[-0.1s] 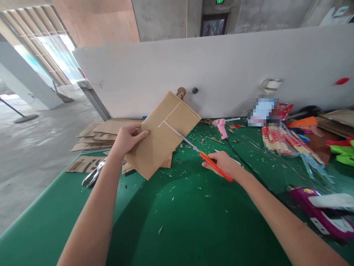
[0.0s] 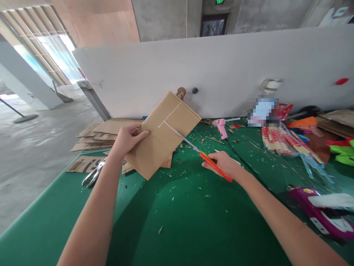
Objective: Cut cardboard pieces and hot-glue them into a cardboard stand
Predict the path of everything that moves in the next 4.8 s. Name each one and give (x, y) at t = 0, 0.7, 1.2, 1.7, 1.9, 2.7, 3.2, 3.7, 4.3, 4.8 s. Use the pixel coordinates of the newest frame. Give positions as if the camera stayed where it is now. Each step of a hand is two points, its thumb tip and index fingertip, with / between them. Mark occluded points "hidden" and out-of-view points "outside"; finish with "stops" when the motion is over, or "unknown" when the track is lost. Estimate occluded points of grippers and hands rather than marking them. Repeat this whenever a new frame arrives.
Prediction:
large cardboard sheet with white lines: (161, 134) (162, 134) (167, 134) (167, 133) (169, 135) (173, 134) (174, 135) (177, 133) (175, 133) (174, 134)
left hand: (150, 132)/(147, 132) (150, 133)/(147, 130) (155, 134)/(152, 132) (154, 133)/(152, 131) (157, 134)/(152, 133) (160, 135)/(156, 132) (161, 135)/(156, 134) (162, 135)/(157, 133) (161, 134)/(156, 133) (159, 135)/(154, 135)

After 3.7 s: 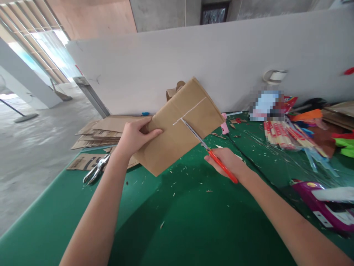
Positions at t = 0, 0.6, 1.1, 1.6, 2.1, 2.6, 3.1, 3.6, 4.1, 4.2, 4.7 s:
orange and yellow scissors: (211, 154) (210, 153) (208, 153) (208, 153) (209, 154) (209, 153) (206, 154) (219, 141) (223, 142) (226, 142) (245, 138)
large cardboard sheet with white lines: (176, 128) (174, 128) (173, 129) (173, 130) (177, 128) (175, 128) (173, 129) (148, 142) (174, 165) (179, 156) (194, 125)
left hand: (161, 130)/(156, 129) (159, 130)/(154, 129) (158, 131)/(152, 131) (159, 130)/(151, 133) (160, 132)/(155, 129) (159, 129)/(155, 124) (158, 129)/(154, 125) (138, 130)/(133, 130) (174, 145)/(170, 142) (172, 138)/(172, 130) (199, 165)/(194, 171)
right hand: (205, 157)/(216, 163) (203, 156)/(216, 163) (202, 162)/(209, 165) (202, 160)/(210, 164) (201, 157)/(215, 165) (200, 156)/(215, 164) (201, 160)/(205, 158) (213, 144)/(207, 151) (209, 150)/(206, 151) (210, 148)/(207, 147) (225, 136)/(222, 131)

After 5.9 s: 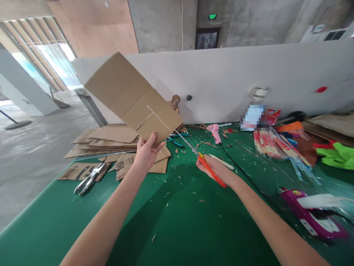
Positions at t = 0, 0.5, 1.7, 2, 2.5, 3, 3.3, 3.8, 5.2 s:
large cardboard sheet with white lines: (133, 99) (154, 104) (150, 101) (150, 100) (151, 104) (153, 101) (153, 102) (152, 101) (147, 91)
left hand: (157, 133)/(151, 132) (167, 138)/(162, 137) (169, 140)/(165, 136) (169, 140)/(165, 135) (170, 141)/(166, 137) (172, 142)/(168, 137) (171, 143)/(168, 138) (172, 142)/(169, 139) (169, 139)/(169, 136)
right hand: (195, 163)/(200, 166) (194, 165)/(197, 167) (194, 164)/(200, 167) (194, 164)/(203, 169) (194, 164)/(205, 170) (195, 163)/(204, 169) (195, 162)/(206, 170) stops

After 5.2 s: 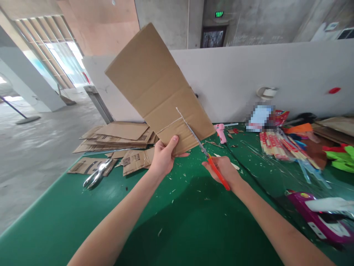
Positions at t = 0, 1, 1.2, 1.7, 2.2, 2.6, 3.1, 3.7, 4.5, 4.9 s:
orange and yellow scissors: (210, 160) (209, 159) (209, 159) (209, 160) (209, 159) (207, 161) (215, 154) (208, 151) (218, 159) (218, 159)
large cardboard sheet with white lines: (158, 89) (168, 106) (168, 106) (166, 103) (147, 88) (139, 91) (157, 116) (161, 107) (193, 117) (197, 113)
left hand: (179, 137)/(178, 134) (182, 141)/(181, 138) (183, 141)/(181, 138) (182, 141)/(181, 139) (181, 141)/(180, 139) (166, 134)/(164, 133) (158, 131)/(157, 130) (166, 131)/(161, 130) (180, 143)/(180, 139) (180, 142)/(180, 138)
right hand: (202, 162)/(213, 170) (201, 163)/(210, 170) (201, 162)/(212, 170) (202, 162)/(213, 171) (201, 161)/(214, 171) (200, 164)/(213, 170) (208, 159)/(220, 166) (207, 151)/(209, 157) (199, 124)/(196, 121) (200, 123)/(200, 118)

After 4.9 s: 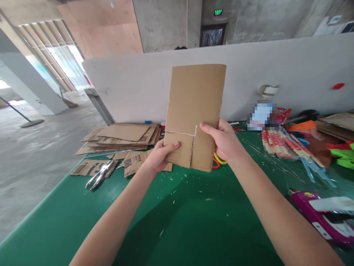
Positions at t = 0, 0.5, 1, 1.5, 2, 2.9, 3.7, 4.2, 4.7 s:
orange and yellow scissors: (217, 160) (217, 160) (217, 160) (217, 160) (217, 160) (217, 160) (217, 160) (217, 160) (213, 148)
large cardboard sheet with white lines: (195, 114) (195, 111) (229, 93) (179, 108) (165, 126) (148, 149) (144, 143) (144, 146) (137, 147)
small square cardboard piece: hidden (177, 152) (182, 159) (185, 161) (184, 159) (197, 146) (195, 164) (203, 161) (203, 161)
left hand: (179, 143)/(180, 139) (174, 142)/(174, 140) (182, 153)/(178, 142) (168, 133)/(166, 130) unknown
right hand: (199, 124)/(199, 119) (209, 119)/(207, 117) (236, 104)/(231, 103) (198, 130)/(197, 127) (186, 173)/(186, 152) (209, 154)/(191, 137) (198, 175)/(191, 159) (202, 161)/(200, 151) (208, 170)/(208, 152)

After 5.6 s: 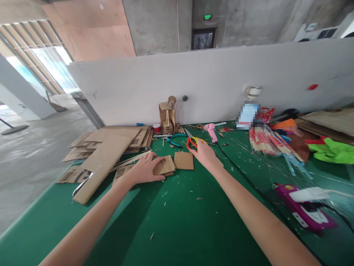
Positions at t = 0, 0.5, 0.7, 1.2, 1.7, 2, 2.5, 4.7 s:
small square cardboard piece: (184, 161) (184, 161) (184, 161) (184, 161) (184, 161) (184, 161) (174, 162) (178, 165)
rectangular cardboard strip: (146, 168) (156, 171) (155, 169) (141, 157) (162, 130) (162, 135) (164, 133) (155, 147)
pink hot glue gun: (211, 131) (211, 131) (211, 131) (211, 131) (211, 131) (211, 131) (211, 131) (203, 132)
left hand: (165, 178)/(165, 157) (175, 181)/(174, 159) (172, 176)/(171, 156) (150, 159)/(160, 157) (157, 137)/(150, 119) (170, 150)/(168, 147) (165, 149)/(164, 148) (197, 187)/(187, 174)
right hand: (192, 150)/(195, 143) (200, 153)/(195, 145) (213, 154)/(207, 149) (187, 163)/(184, 150) (184, 147)/(180, 147) (181, 154)/(178, 148) (171, 171)/(170, 163) (199, 138)/(200, 140)

